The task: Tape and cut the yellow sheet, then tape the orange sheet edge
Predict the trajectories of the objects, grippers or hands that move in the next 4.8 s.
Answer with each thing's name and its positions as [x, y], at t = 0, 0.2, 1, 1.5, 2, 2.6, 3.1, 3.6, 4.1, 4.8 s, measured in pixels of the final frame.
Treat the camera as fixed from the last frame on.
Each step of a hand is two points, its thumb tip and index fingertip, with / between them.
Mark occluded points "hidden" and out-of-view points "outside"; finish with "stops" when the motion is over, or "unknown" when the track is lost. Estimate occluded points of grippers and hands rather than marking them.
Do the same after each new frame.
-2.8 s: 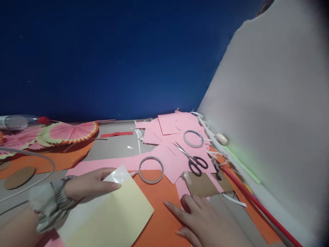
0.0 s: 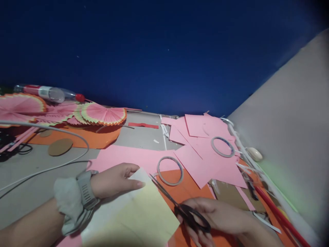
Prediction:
black-handled scissors: [179, 207] [168, 196] [167, 198] stops
left hand: [145, 184]/[138, 183] [147, 183]/[145, 183] [146, 191]/[143, 193] [145, 191]/[142, 192] [145, 188]/[140, 190] [145, 191]/[142, 191] [145, 190]/[138, 188] [146, 192]/[141, 191] [145, 191]/[131, 187] [145, 188]/[133, 187]
right hand: [190, 217]/[181, 226] [176, 207]/[176, 214] [170, 207]/[167, 214] [170, 209]/[167, 215] [174, 210]/[167, 215] [173, 207]/[172, 217] [170, 208]/[165, 215] [168, 208]/[164, 214] [169, 210]/[168, 218] [172, 206]/[173, 218]

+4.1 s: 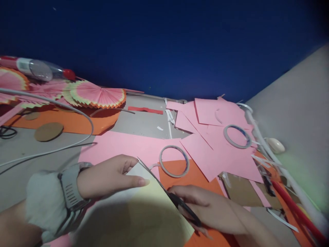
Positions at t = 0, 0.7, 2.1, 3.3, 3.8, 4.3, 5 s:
left hand: [146, 184]/[129, 178] [145, 181]/[131, 179] [144, 179]/[126, 177] [145, 172]/[131, 177] [145, 170]/[129, 177] [146, 171]/[128, 177] [145, 179]/[125, 175]
right hand: [173, 205]/[171, 214] [177, 202]/[177, 213] [177, 206]/[176, 215] [177, 199]/[175, 212] [176, 199]/[176, 211] [176, 204]/[177, 212] [177, 197]/[175, 209]

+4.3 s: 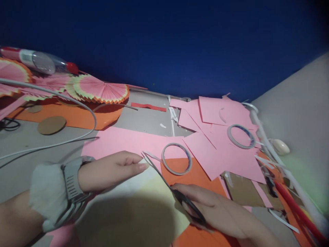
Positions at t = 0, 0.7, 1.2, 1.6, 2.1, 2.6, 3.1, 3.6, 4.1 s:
black-handled scissors: [175, 193] [173, 190] [177, 196] [173, 196] [176, 196] [175, 194] [175, 193] [174, 194] [184, 204]
pale yellow paper sheet: [135, 209] [135, 208] [136, 208] [135, 211] [137, 211] [136, 211] [136, 211] [137, 212] [152, 222]
left hand: [149, 168]/[130, 173] [148, 176]/[127, 171] [147, 176]/[130, 173] [148, 178]/[130, 177] [149, 177]/[132, 178] [149, 175]/[135, 178] [151, 174]/[135, 178] [152, 174]/[138, 181] [157, 185]/[143, 194]
right hand: [179, 201]/[179, 210] [180, 194]/[178, 206] [181, 204]/[180, 210] [178, 203]/[174, 211] [181, 205]/[178, 211] [181, 202]/[181, 213] [179, 200]/[171, 204] [179, 199]/[173, 206] [200, 235]/[187, 223]

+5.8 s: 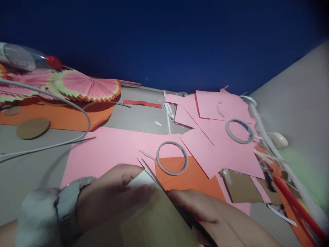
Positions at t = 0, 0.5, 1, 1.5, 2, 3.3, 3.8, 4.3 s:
black-handled scissors: [176, 206] [176, 204] [175, 202] [175, 201] [174, 199] [176, 201] [174, 201] [174, 200]
left hand: [158, 187]/[152, 215] [156, 184]/[151, 207] [155, 184]/[148, 202] [154, 179]/[151, 202] [151, 180]/[149, 200] [153, 179]/[150, 202] [152, 179]/[150, 202] [151, 177]/[152, 200]

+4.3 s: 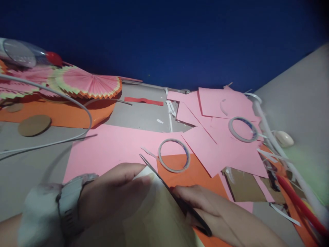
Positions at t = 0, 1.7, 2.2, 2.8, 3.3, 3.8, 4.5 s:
black-handled scissors: [176, 198] [176, 199] [176, 198] [182, 190] [176, 171] [168, 180] [164, 176]
pale yellow paper sheet: [146, 220] hidden [146, 217] [146, 218] [153, 211] [147, 216] [147, 216]
right hand: [182, 210]/[190, 218] [187, 211]/[189, 220] [187, 211]/[189, 224] [184, 204]/[197, 214] [195, 189]/[187, 172] [185, 193]/[184, 178] [176, 186]/[179, 173]

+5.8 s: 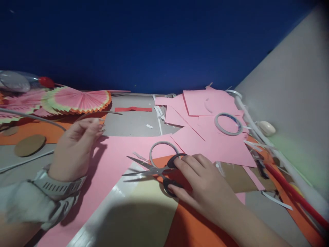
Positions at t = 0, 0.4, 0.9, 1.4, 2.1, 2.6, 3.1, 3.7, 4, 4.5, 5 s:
black-handled scissors: [156, 172] [155, 177] [153, 176] [157, 169] [161, 172] [161, 168] stops
left hand: [100, 121]/[100, 122] [137, 167]/[139, 159] [113, 134]/[117, 139] [116, 140]/[123, 147] [147, 179]/[146, 179] [133, 158]/[133, 160] unknown
right hand: [171, 181]/[172, 167] [166, 186]/[168, 173] [166, 186]/[167, 173] [171, 179]/[172, 165] [168, 180]/[172, 158] [171, 176]/[175, 156] stops

